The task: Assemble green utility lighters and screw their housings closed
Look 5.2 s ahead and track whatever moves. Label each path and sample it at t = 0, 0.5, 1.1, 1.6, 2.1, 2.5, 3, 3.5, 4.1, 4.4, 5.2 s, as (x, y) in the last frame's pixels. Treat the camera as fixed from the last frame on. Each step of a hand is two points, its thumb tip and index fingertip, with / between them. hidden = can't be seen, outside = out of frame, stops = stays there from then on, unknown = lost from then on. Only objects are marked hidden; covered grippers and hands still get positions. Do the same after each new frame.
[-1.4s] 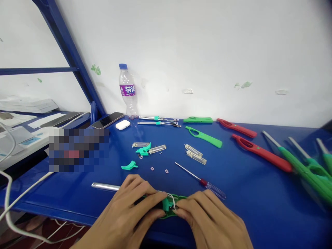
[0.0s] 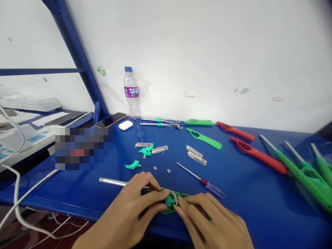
clear plastic fuel tank: (160, 149) (160, 149) (160, 149) (159, 151) (162, 151) (164, 142) (161, 147) (159, 153) (161, 146) (163, 149) (164, 158)
small metal valve lever: (155, 168) (155, 168) hidden hidden hidden (153, 142) (154, 146) (153, 154) (153, 146) (156, 148) (160, 158)
left hand: (160, 199)/(176, 194) (159, 198)/(175, 191) (149, 169)/(155, 171) (153, 167)/(156, 166) (153, 162)/(155, 166) (150, 142)/(153, 146) (156, 144)/(154, 146) (158, 152)/(143, 158) (150, 143)/(131, 161) (152, 144)/(134, 163) (167, 158)/(148, 158)
right hand: (185, 205)/(179, 206) (206, 186)/(204, 181) (194, 175)/(191, 174) (162, 152)/(160, 148) (164, 151)/(163, 147) (166, 143)/(162, 141) (166, 146)/(160, 145) (170, 153)/(160, 148) (166, 147)/(157, 144) (167, 145)/(163, 159) (165, 152)/(167, 169)

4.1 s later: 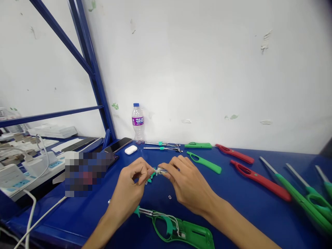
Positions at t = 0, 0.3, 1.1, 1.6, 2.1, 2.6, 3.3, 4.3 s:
clear plastic fuel tank: (162, 171) (163, 174) (164, 182) (165, 187) (172, 185) (175, 180) (175, 186) (174, 187)
small metal valve lever: (155, 171) (158, 173) (161, 183) (162, 188) (163, 177) (167, 174) (167, 180) (168, 181)
left hand: (153, 168)/(137, 185) (154, 169)/(139, 187) (166, 182)/(151, 182) (166, 189)/(158, 188) (165, 174)/(162, 178) (169, 174)/(167, 176) (171, 179)/(167, 184) (172, 178)/(168, 185)
right hand: (166, 172)/(159, 169) (167, 169)/(164, 184) (165, 176)/(168, 193) (165, 179)/(173, 204) (168, 164)/(164, 201) (171, 158)/(170, 187) (168, 160)/(173, 195) (168, 161)/(169, 198)

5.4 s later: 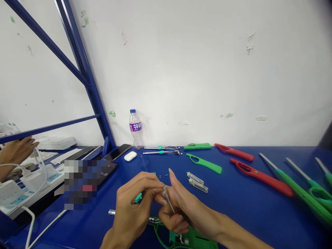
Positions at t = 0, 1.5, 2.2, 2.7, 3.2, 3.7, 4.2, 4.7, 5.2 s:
open green lighter body with metal nozzle: (170, 234) (170, 234) (170, 234) (172, 232) (174, 235) (175, 233) (175, 232) (176, 233) (180, 235)
clear plastic fuel tank: (169, 199) (173, 173) (197, 204) (204, 248) outside (191, 244) (192, 240) (193, 236) (201, 236)
left hand: (156, 181)/(164, 191) (160, 179)/(168, 179) (149, 210)/(158, 207) (148, 218)/(158, 220) (148, 221)/(159, 227) (149, 221)/(158, 225) (142, 222)/(165, 219) (147, 224)/(163, 224) (171, 216)/(183, 209)
right hand: (167, 168)/(163, 206) (160, 172)/(169, 183) (185, 196)/(181, 207) (208, 245)/(179, 236) (199, 230)/(186, 235) (199, 226)/(183, 224) (194, 215)/(184, 225) (196, 215)/(183, 222) (202, 223)/(185, 222)

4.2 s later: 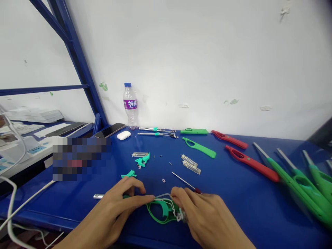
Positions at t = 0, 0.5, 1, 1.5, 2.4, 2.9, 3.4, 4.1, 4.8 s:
open green lighter body with metal nozzle: (165, 208) (166, 209) (170, 211) (174, 212) stops
clear plastic fuel tank: (182, 216) (183, 212) (190, 212) (200, 190) (188, 199) (188, 199) (186, 199) (185, 204) (184, 200)
left hand: (133, 197)/(156, 196) (138, 199)/(154, 200) (163, 195)/(176, 189) (168, 189)/(178, 192) (170, 194)/(181, 198) (170, 193)/(182, 198) (169, 193)/(182, 198) (166, 196)/(179, 201) (165, 194)/(176, 200)
right hand: (186, 195)/(174, 202) (188, 195)/(175, 200) (193, 201)/(176, 199) (198, 193)/(185, 175) (193, 199)/(180, 191) (192, 199)/(181, 191) (192, 200)/(179, 190) (191, 210)/(179, 197) (193, 201)/(181, 192)

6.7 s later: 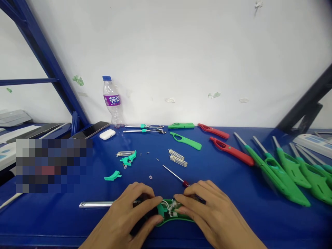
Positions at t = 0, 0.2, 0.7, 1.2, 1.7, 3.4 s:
right hand: (182, 207)/(175, 201) (182, 206)/(175, 203) (184, 205)/(173, 200) (186, 202)/(178, 200) (187, 200)/(186, 216) (195, 149)/(181, 139)

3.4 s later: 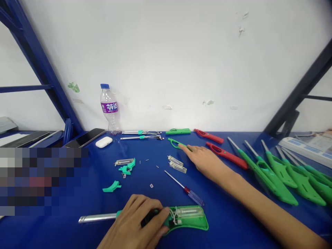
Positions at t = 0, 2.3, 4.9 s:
green lighter housing cover: (184, 147) (185, 246) (182, 248)
right hand: (193, 155)/(179, 145) (181, 234)/outside (198, 241)/(176, 240)

